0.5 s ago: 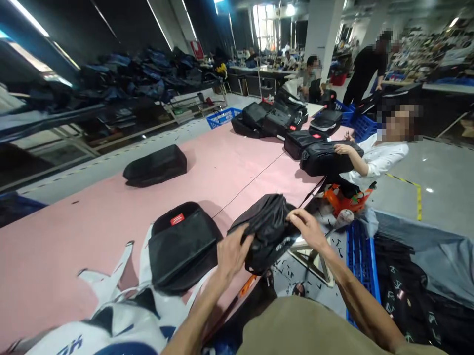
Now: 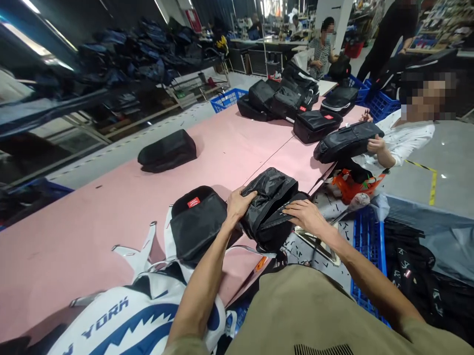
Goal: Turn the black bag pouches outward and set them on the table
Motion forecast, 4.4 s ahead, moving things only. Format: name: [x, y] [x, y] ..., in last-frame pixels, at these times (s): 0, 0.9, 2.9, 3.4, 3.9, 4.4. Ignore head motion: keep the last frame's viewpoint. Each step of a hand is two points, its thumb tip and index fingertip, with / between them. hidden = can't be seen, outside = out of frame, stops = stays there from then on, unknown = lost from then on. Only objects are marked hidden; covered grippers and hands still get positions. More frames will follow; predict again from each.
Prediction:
black backpack pouch with red label and white print: [271, 207] [289, 221] [344, 217] [339, 219] [339, 212] [338, 212]
left hand: [253, 191]/[251, 193] [284, 185]/[279, 194] [343, 191]/[331, 198] [345, 188]/[332, 192] [321, 188]/[318, 191] [317, 187]/[314, 191]
right hand: [290, 222]/[284, 213] [295, 212]/[290, 193] [382, 194]/[374, 203] unknown

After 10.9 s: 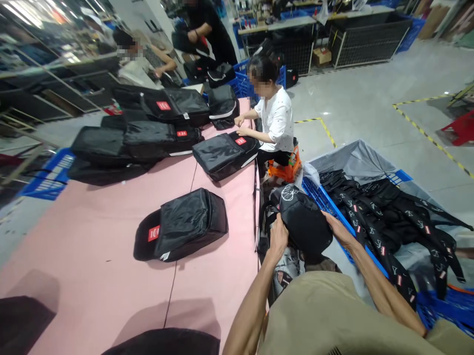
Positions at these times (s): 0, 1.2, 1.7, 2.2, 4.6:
black backpack pouch with red label and white print: [302, 223] hidden hidden [366, 147] hidden
second black backpack pouch with red label and white print: [183, 226] [183, 226] [183, 226] [183, 226] [187, 301]

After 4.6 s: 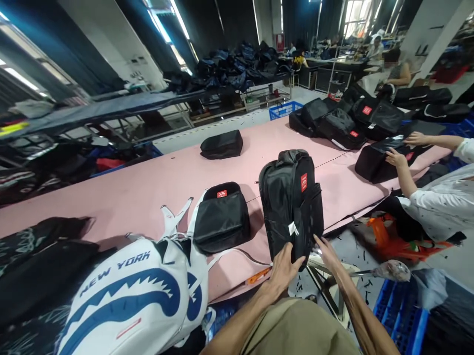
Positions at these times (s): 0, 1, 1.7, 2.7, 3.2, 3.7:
second black backpack pouch with red label and white print: [291, 207] [299, 221] [314, 222] [429, 257] [408, 267] [408, 278]
left hand: [301, 259]/[297, 247] [285, 264]/[283, 264] [301, 252]/[307, 247] [397, 243]/[395, 248] [386, 243]/[378, 254] [376, 229]/[365, 231]
right hand: [316, 235]/[317, 236] [325, 210]/[327, 200] [318, 224]/[321, 216] [436, 271]/[417, 277] [423, 261]/[406, 271] [439, 294]/[409, 292]

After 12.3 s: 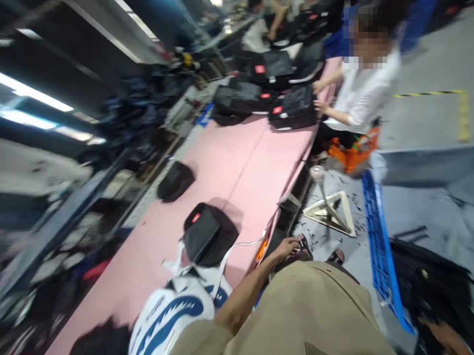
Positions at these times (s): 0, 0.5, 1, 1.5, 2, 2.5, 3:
plain black bag pouch: [176, 181] [176, 181] [176, 181] [176, 181] [176, 181] [175, 182] [218, 178]
left hand: [301, 247]/[300, 244] [286, 229]/[286, 227] [243, 203]/[246, 203] [202, 195]/[198, 193] [175, 173]/[166, 175] [186, 182]/[187, 183] [220, 199]/[223, 193]

